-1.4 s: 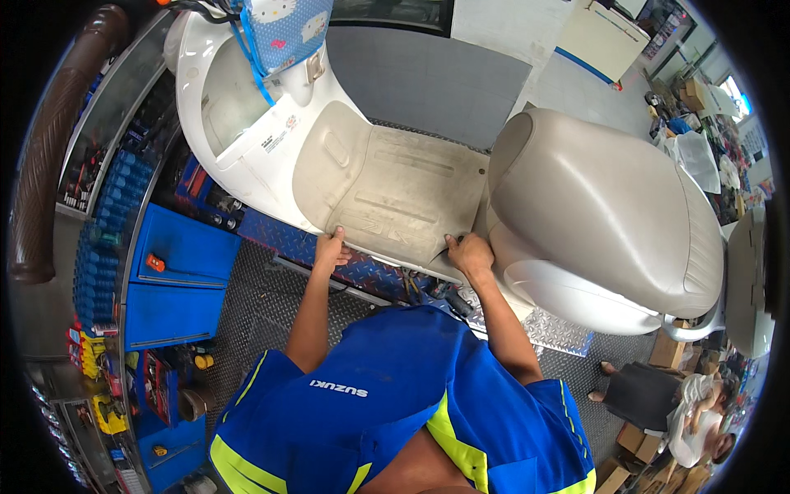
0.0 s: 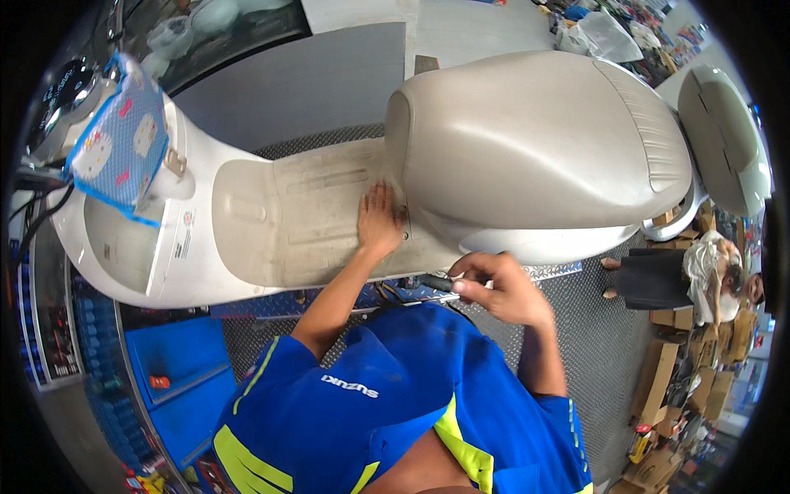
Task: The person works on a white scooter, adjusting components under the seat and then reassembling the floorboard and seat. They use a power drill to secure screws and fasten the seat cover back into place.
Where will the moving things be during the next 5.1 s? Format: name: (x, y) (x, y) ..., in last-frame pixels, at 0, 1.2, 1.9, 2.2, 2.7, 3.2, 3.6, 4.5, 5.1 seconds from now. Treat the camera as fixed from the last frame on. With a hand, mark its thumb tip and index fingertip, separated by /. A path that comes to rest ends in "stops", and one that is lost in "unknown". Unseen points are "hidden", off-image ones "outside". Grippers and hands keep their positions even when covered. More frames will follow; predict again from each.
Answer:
dark-handled screwdriver: (437, 283) (482, 24) (475, 25) (468, 19) hidden hidden hidden (454, 29) (457, 32)
left hand: (399, 205)/(383, 179) (308, 78)/(301, 84) (302, 152)/(287, 145) (336, 144)/(312, 128) (392, 203)/(378, 177) (370, 282)/(371, 290) (382, 279)/(381, 284) (346, 295)/(346, 297) (350, 297)/(348, 295)
right hand: (456, 282)/(461, 278) (462, 25)/(477, 28) (453, 24)/(467, 24) (457, 21)/(471, 28) (453, 19)/(466, 22) (423, 35)/(437, 32) (433, 38)/(448, 42) (443, 32)/(451, 32) (444, 33)/(453, 35)

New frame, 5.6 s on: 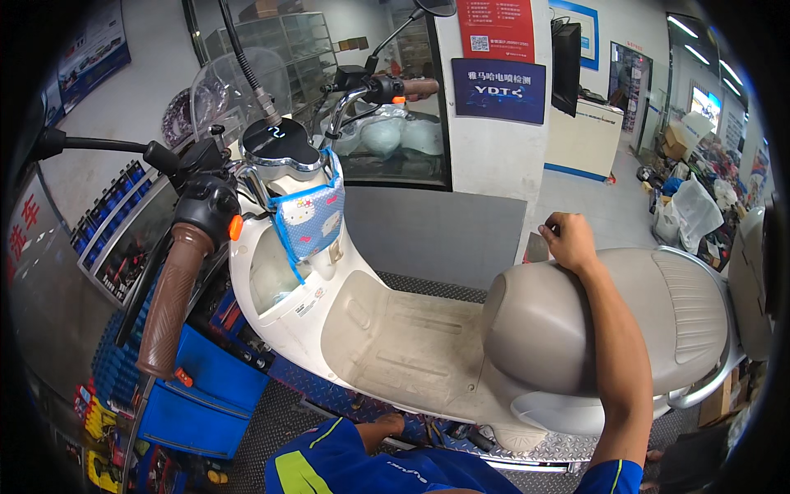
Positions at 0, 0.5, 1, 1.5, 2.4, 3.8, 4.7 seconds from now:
left hand: (401, 429)/(401, 425) (400, 433)/(400, 425) (401, 429)/(399, 424) (400, 428)/(398, 425) (397, 429)/(398, 424) (399, 431)/(399, 426) (429, 428)/(425, 435)

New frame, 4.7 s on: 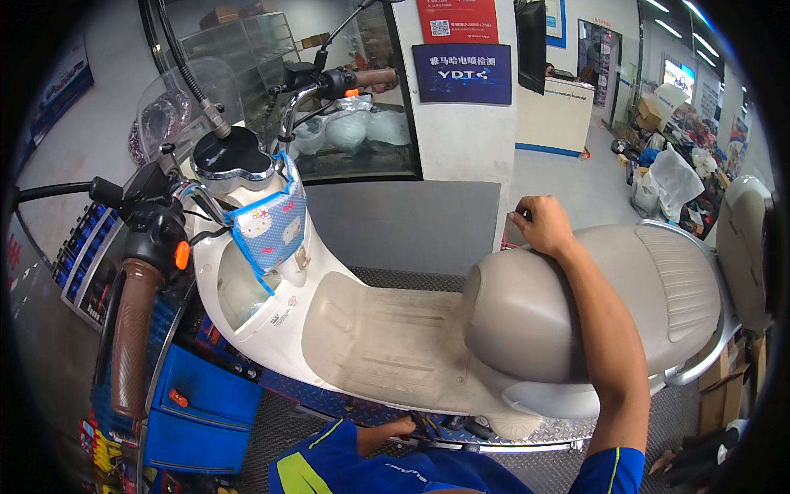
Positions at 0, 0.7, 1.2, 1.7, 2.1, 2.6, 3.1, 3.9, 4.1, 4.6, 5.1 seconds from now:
left hand: (424, 421)/(421, 429) (432, 412)/(429, 420) (376, 465)/(380, 472) outside outside (343, 453)/(341, 459) (376, 402)/(374, 392) (376, 397)/(373, 389) (369, 420)/(364, 417) (316, 472)/(312, 469) (318, 486)/(313, 481)
right hand: (517, 215)/(522, 216) (513, 213)/(519, 214) (513, 201)/(520, 199) (531, 167)/(533, 168) (391, 463)/(393, 449) (464, 440)/(476, 432) (462, 437)/(472, 426) (430, 410)/(424, 414) (425, 416)/(421, 418) (386, 411)/(387, 414) (383, 410)/(381, 412)

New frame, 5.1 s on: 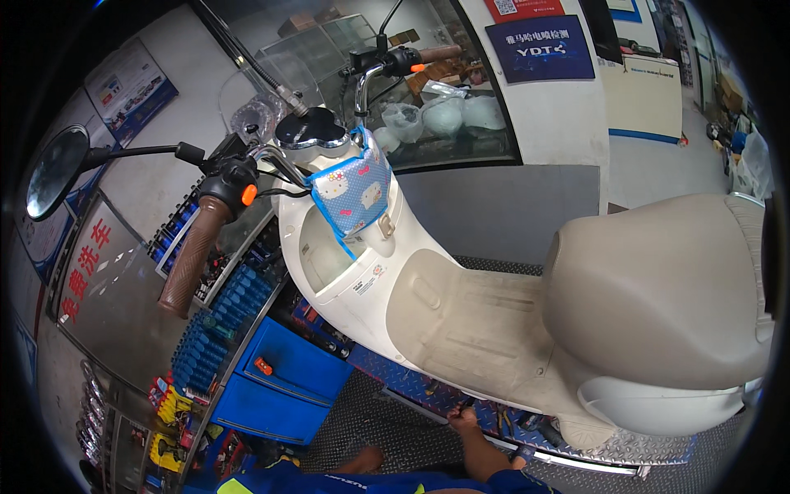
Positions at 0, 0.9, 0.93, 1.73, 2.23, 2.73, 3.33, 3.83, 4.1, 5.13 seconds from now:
black cordless drill with long bit: (546, 430) (546, 430) (546, 430) (525, 425) (520, 424) (525, 442) (550, 379) (514, 347) (515, 358) (679, 230)
small metal screw: hidden hidden hidden (419, 430) (429, 433) (487, 363) (512, 347) (510, 339) (509, 340) hidden
left hand: (374, 466)/(371, 460) (400, 459)/(402, 450) (399, 460)/(401, 451) (421, 429)/(424, 428) (430, 427)/(431, 428) (484, 362)/(488, 366) (511, 345)/(510, 350) (507, 332)/(506, 342) (507, 332)/(506, 343) (539, 230)/(532, 236)
right hand: (462, 401)/(460, 402) (535, 456)/(537, 458) (535, 456)/(538, 459) (539, 427)/(544, 415) (537, 428)/(543, 418) (537, 472)/(541, 448) (558, 472)/(569, 457) (537, 441)/(543, 423) (535, 444)/(541, 427) (683, 263)/(646, 203)

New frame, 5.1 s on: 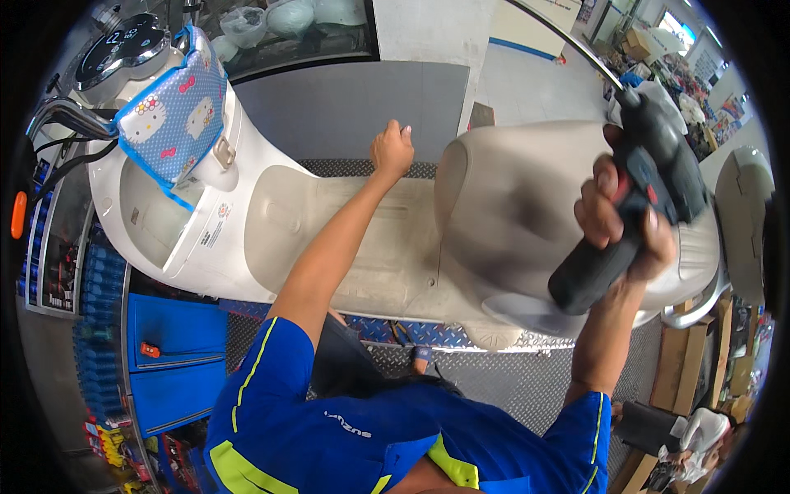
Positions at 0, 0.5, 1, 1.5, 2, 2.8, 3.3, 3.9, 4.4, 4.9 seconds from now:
black cordless drill with long bit: (644, 185) (598, 181) (601, 188) (534, 311) (465, 330) (463, 332) (480, 334) (490, 335) (506, 340) (488, 326)
small metal screw: hidden hidden hidden (370, 252) (363, 244) (382, 260) (391, 270) (390, 268) (427, 286) (423, 287)
left hand: (407, 130)/(399, 136) (425, 162)/(420, 162) (423, 201)/(417, 206) (365, 250)/(369, 253) (362, 241)/(364, 244) (376, 251)/(378, 258) (394, 264)/(391, 269) (386, 263)/(392, 270) (369, 238)/(384, 249) (368, 234)/(380, 242)
right hand: (658, 231)/(600, 138) (615, 214)/(564, 161) (606, 218)/(560, 157) (494, 350)/(488, 296) (443, 355)/(442, 338) (444, 357)/(442, 338) (460, 353)/(465, 337) (467, 357)/(468, 326) (485, 363)/(491, 326) (469, 345)/(475, 337)

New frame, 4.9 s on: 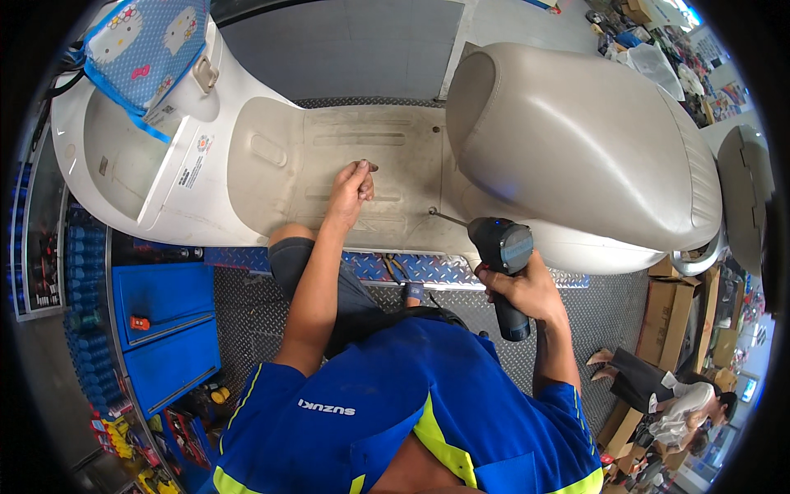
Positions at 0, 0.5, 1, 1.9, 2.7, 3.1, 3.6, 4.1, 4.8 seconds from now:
black cordless drill with long bit: (504, 253) (476, 226) (458, 205) (462, 207) (466, 209) (447, 219) (438, 217) (435, 228) (405, 180)
small metal screw: (374, 167) (377, 168) (380, 167) (390, 182) (389, 173) (374, 166) (360, 163) (360, 162) (430, 128)
left hand: (364, 160)/(376, 170) (370, 162)/(379, 170) (369, 163)/(379, 169) (384, 186)/(385, 178) (382, 168)/(390, 173) (369, 157)/(375, 159) (359, 155)/(365, 164) (354, 157)/(360, 166) (360, 154)/(378, 163)
right hand: (484, 274)/(489, 265) (462, 250)/(467, 213) (452, 229)/(452, 201) (455, 230)/(457, 213) (460, 242)/(454, 210) (445, 251)/(440, 214) (431, 247)/(430, 213) (424, 258)/(432, 197) (400, 199)/(427, 150)

